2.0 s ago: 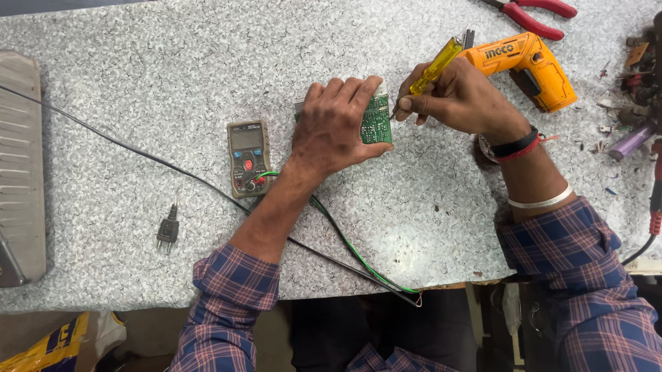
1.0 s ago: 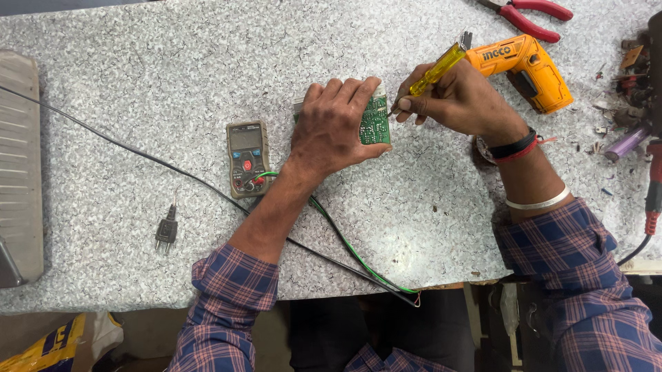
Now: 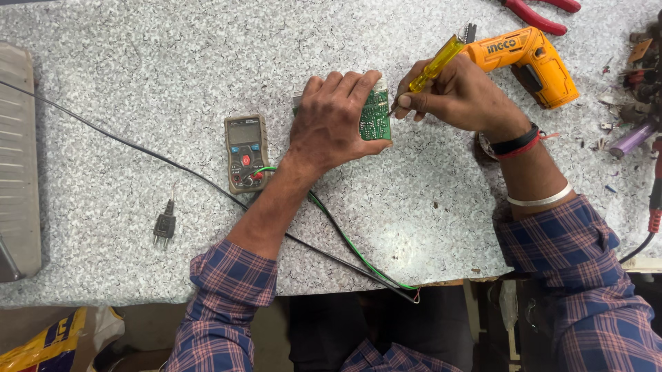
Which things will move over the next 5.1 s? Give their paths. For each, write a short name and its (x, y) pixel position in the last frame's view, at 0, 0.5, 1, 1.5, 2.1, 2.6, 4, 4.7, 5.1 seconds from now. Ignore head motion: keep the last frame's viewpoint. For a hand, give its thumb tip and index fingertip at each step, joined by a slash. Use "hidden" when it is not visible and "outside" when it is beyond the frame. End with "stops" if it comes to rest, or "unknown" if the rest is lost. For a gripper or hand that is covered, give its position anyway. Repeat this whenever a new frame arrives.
yellow tester screwdriver: (429, 71) (425, 74) (433, 76) (445, 79) (430, 97) (432, 94) stops
left hand: (389, 150)/(374, 74) (388, 150)/(373, 75) (402, 144)/(380, 58) (354, 78)/(353, 65) (373, 91)/(374, 71) (372, 92)/(375, 73) stops
right hand: (401, 101)/(400, 100) (398, 108)/(398, 106) (403, 106)/(399, 95) (420, 84)/(402, 89) (407, 113)/(395, 109) (410, 104)/(395, 106) (406, 100)/(394, 109) stops

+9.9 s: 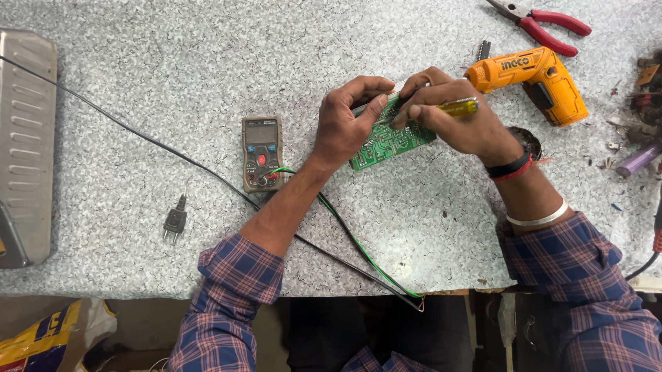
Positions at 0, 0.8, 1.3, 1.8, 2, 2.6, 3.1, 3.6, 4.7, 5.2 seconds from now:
yellow tester screwdriver: (439, 111) (440, 109) (438, 112) (429, 113) (433, 109) (429, 115) (426, 116) (427, 119) (453, 100) (454, 103)
left hand: (385, 98)/(391, 87) (385, 98)/(391, 87) (382, 99)/(389, 88) (378, 101)/(383, 90) (377, 101)/(382, 91) (378, 101)/(383, 91) (379, 101)/(384, 91) (377, 101)/(384, 91) (390, 131)/(396, 97) (381, 125)/(395, 107)
right hand: (418, 114)/(402, 121) (420, 111)/(404, 121) (415, 117)/(402, 123) (407, 119)/(397, 127) (412, 115)/(399, 126) (407, 118)/(394, 128) (405, 121)/(394, 130) (403, 122)/(394, 131) (429, 99)/(413, 115) (428, 105)/(417, 119)

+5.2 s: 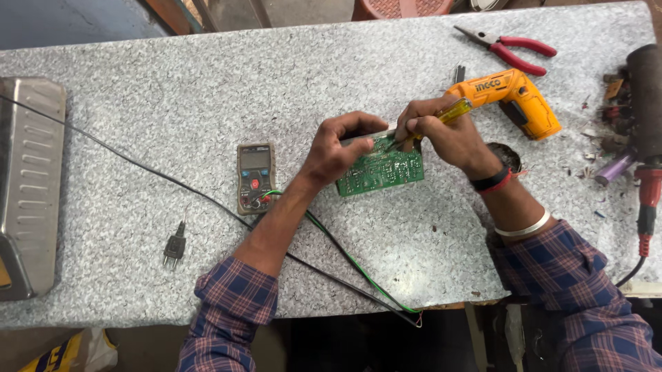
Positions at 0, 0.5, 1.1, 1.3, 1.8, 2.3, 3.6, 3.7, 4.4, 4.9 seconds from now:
yellow tester screwdriver: (437, 122) (435, 124) (423, 135) (426, 133) (422, 138) (419, 138) (411, 141) (408, 144) (412, 142) (405, 148)
left hand: (369, 146)/(382, 129) (366, 113)/(380, 121) (326, 107)/(376, 121) (324, 109)/(378, 117) (326, 110)/(378, 116) (326, 109)/(378, 118) (317, 111)/(371, 122) stops
right hand: (413, 125)/(403, 139) (415, 129)/(405, 142) (398, 138)/(389, 148) (401, 138)/(390, 148) (395, 144)/(387, 149) (394, 145)/(387, 151) (384, 148)/(379, 155) (382, 151)/(376, 156) (383, 147)/(378, 156) (378, 159)/(370, 156)

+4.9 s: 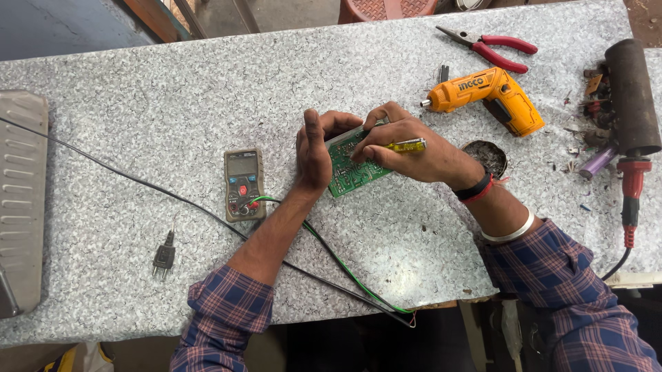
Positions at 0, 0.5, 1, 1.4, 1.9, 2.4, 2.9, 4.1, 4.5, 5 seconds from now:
left hand: (302, 115)/(357, 126) (304, 116)/(358, 125) (304, 116)/(356, 124) (304, 115)/(353, 125) (298, 115)/(346, 125) stops

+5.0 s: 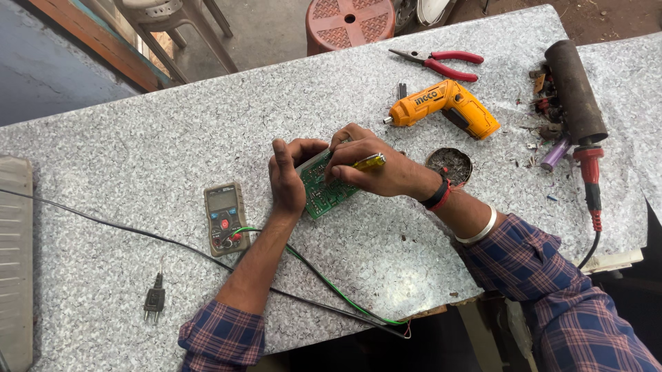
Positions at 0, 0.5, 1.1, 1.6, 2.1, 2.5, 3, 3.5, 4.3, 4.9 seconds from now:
green circuit board: (327, 184) (331, 184) (331, 184) (332, 183) (332, 183) (332, 183) (338, 181) (343, 185) (327, 181) (327, 173)
yellow tester screwdriver: (359, 166) (363, 162) (364, 162) (368, 157) (366, 159) (369, 157) (375, 139) (370, 141) (347, 141) (357, 124)
left hand: (272, 146)/(322, 149) (273, 143)/(325, 149) (272, 144)/(324, 149) (272, 143)/(324, 148) (272, 143)/(324, 149) (273, 143)/(325, 149) (275, 142)/(326, 148) (339, 154)/(335, 144) (319, 155)/(313, 145) (319, 157)/(304, 140)
right hand: (335, 179)/(331, 179) (340, 172)/(338, 173) (337, 173)/(339, 173) (341, 165)/(341, 169) (341, 173)/(342, 175) (345, 173)/(347, 176) (347, 138)/(343, 157) (339, 160)/(346, 155) (321, 158)/(325, 150) (327, 137)/(334, 132)

